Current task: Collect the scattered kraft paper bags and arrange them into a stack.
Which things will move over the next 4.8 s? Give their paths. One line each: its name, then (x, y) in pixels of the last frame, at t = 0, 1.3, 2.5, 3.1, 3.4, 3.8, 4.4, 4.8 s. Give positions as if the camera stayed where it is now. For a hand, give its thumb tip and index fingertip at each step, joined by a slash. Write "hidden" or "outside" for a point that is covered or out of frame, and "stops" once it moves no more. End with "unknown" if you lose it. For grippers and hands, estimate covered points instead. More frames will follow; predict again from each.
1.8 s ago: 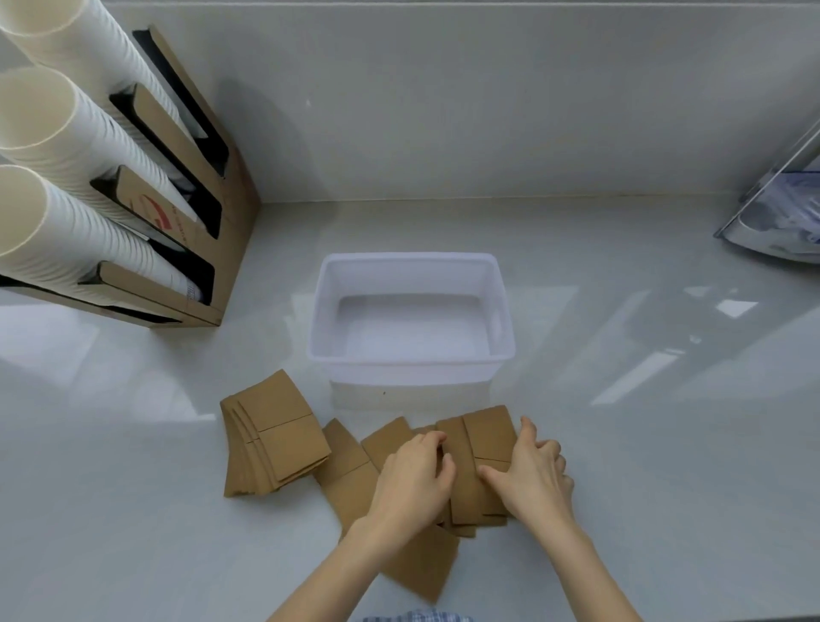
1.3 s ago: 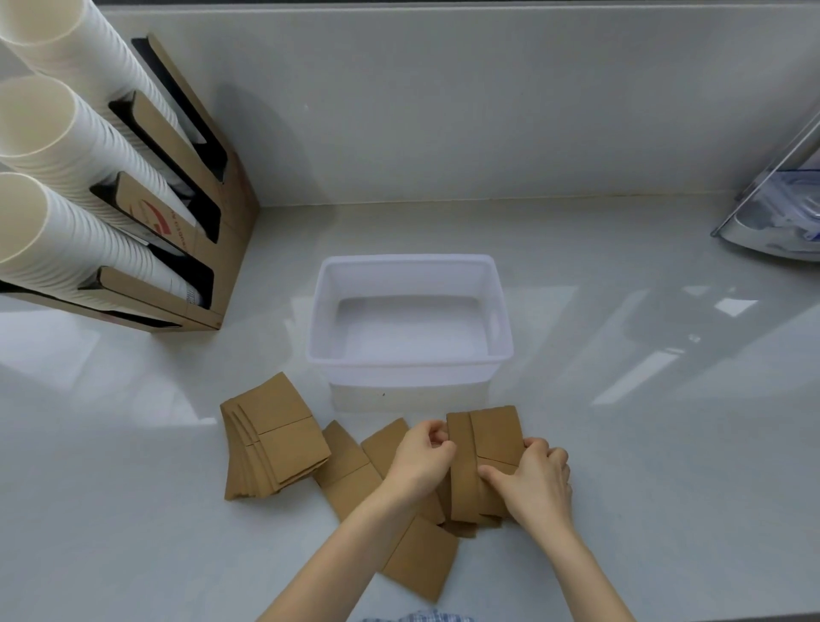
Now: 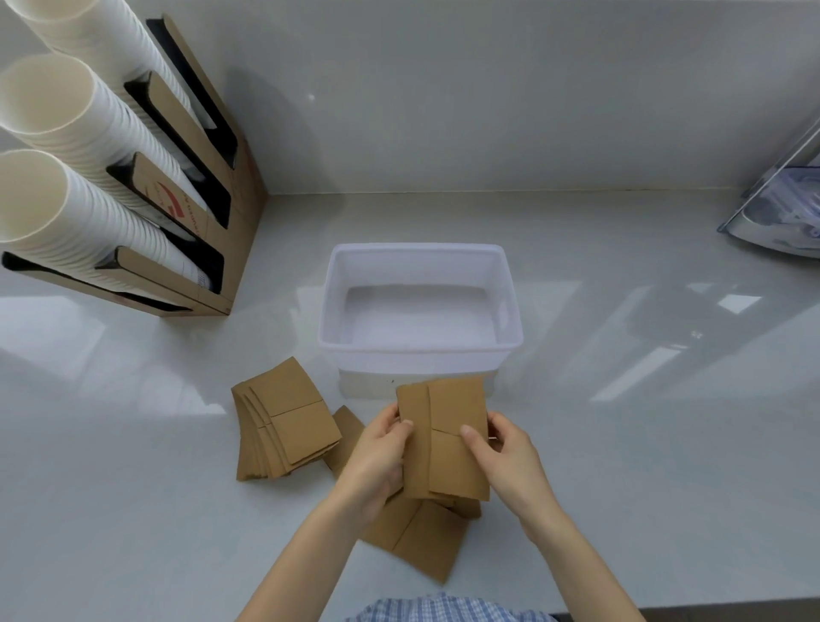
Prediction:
stack of kraft paper bags: (443, 436) (356, 428) (381, 437) (370, 438) (370, 442) (372, 447) (372, 441) (338, 429)
kraft paper bag: hidden (409, 442) (379, 437) hidden hidden hidden hidden hidden
kraft paper bag: hidden (438, 442) (438, 442) (436, 456) (446, 446) (410, 427) (374, 439) hidden
left hand: (412, 420)/(430, 400) (356, 405)/(357, 386) (374, 415)/(379, 399) (364, 415)/(367, 398) (362, 421)/(368, 402) (368, 420)/(376, 402) (366, 420)/(369, 402) (332, 411)/(336, 393)
right hand: (461, 421)/(457, 413) (412, 455)/(433, 434) (411, 426)/(420, 418) (421, 460)/(461, 427) (455, 427)/(461, 401) (424, 412)/(429, 395) (404, 430)/(409, 426) (394, 538)/(420, 474)

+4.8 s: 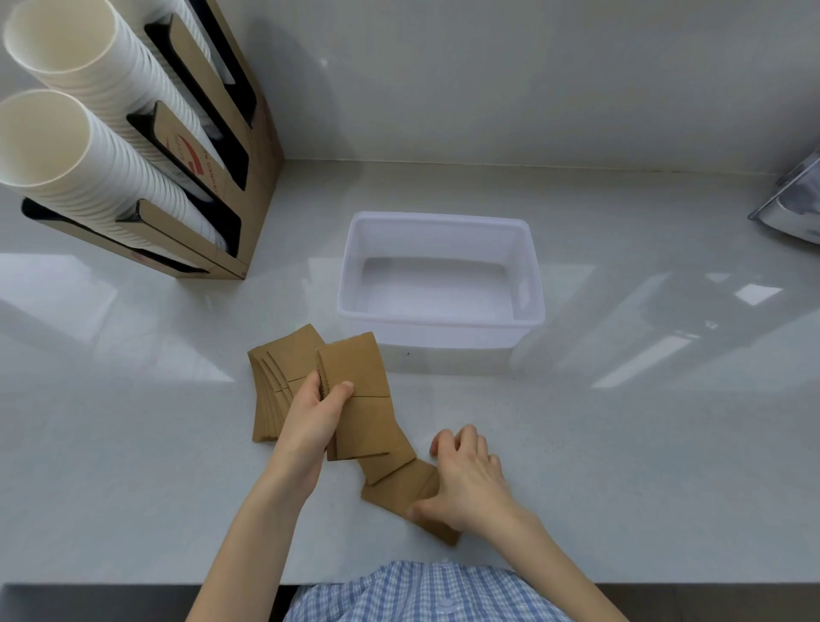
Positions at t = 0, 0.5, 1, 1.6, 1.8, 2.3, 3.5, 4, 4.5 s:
stack of kraft paper bags: (356, 396) (355, 397) (360, 400) (390, 407) (381, 407) (325, 390) (355, 402) (376, 401) (350, 385)
kraft paper bag: (415, 496) (424, 479) (481, 430) (391, 403) hidden hidden hidden hidden hidden
kraft paper bag: (386, 453) (386, 453) (386, 453) (384, 419) (383, 411) (382, 395) (404, 376) hidden hidden
left hand: (352, 378)/(354, 361) (350, 378)/(351, 360) (353, 381)/(359, 369) (368, 373)/(390, 373) (368, 381)/(379, 370) (311, 366)/(316, 350) (347, 374)/(354, 361) (372, 380)/(375, 366) (320, 369)/(330, 354)
right hand: (407, 505)/(433, 445) (437, 457)/(433, 437) (513, 403)/(491, 396) (411, 399)/(416, 390) (397, 402)/(406, 392) (380, 408)/(405, 369) (410, 383)/(405, 371) (378, 399)/(387, 379) (358, 370)/(360, 356)

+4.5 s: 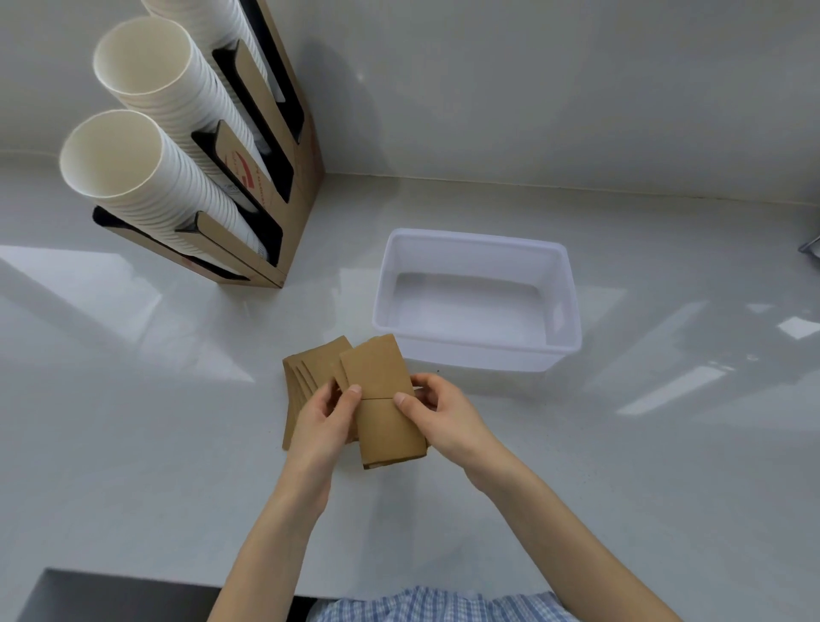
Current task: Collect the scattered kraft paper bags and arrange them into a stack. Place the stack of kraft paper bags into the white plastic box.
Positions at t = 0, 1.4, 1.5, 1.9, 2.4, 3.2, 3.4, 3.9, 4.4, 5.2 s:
stack of kraft paper bags: (383, 400) (329, 387) (332, 389) (351, 405) (363, 413) (419, 400) (447, 411) (450, 428) (438, 427) (449, 428)
left hand: (355, 383)/(365, 368) (309, 371)/(295, 371) (314, 373)/(307, 374) (349, 390)/(343, 385) (373, 404)/(350, 387) (423, 439)/(406, 360) (435, 438)/(444, 361) (446, 459)/(448, 370) (435, 458)/(399, 367) (453, 461)/(397, 380)
right hand: (392, 387)/(393, 371) (345, 371)/(342, 359) (348, 371)/(346, 356) (357, 385)/(373, 367) (369, 398)/(381, 375) (433, 440)/(458, 345) (450, 453)/(470, 355) (452, 455)/(464, 384) (434, 460)/(471, 376) (477, 408)/(475, 380)

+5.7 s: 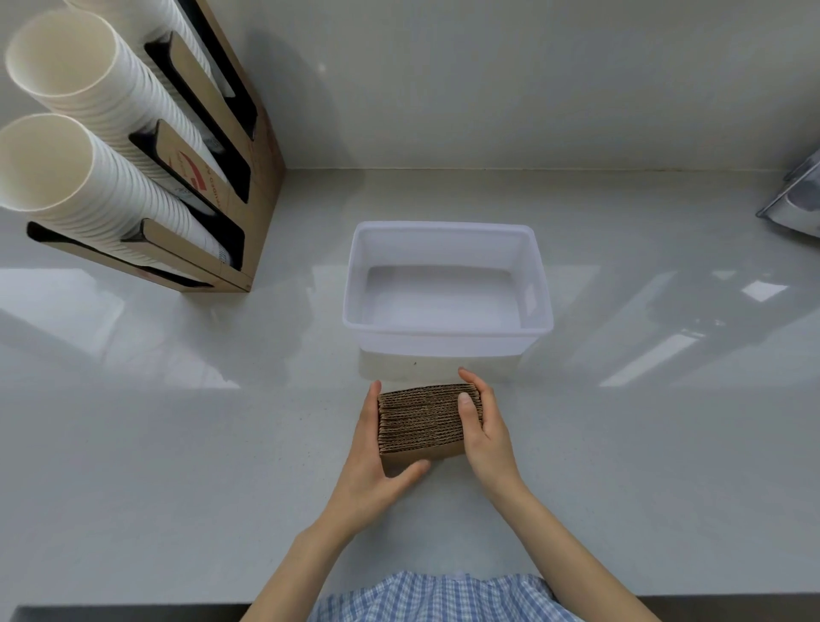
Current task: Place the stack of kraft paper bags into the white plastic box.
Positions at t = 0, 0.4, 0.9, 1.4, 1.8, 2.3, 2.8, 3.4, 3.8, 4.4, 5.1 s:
stack of kraft paper bags: (428, 425) (428, 423) (434, 416) (433, 413) (437, 407) (440, 379) (442, 344) (439, 255) (405, 283) (398, 287) (381, 290)
left hand: (436, 457)/(383, 378) (423, 454)/(386, 381) (438, 448)/(392, 374) (430, 447)/(399, 376) (428, 453)/(404, 387) (437, 411)/(414, 375) (420, 377)/(414, 358) (340, 282)/(340, 267) (350, 281)/(350, 271) stops
right hand: (459, 394)/(453, 368) (434, 459)/(461, 374) (446, 440)/(464, 371) (450, 439)/(450, 383) (463, 450)/(466, 366) (435, 392)/(434, 355) (435, 345)/(437, 323) (435, 246)/(440, 241) (396, 273)/(406, 275) (385, 269)/(403, 289) (369, 269)/(388, 283)

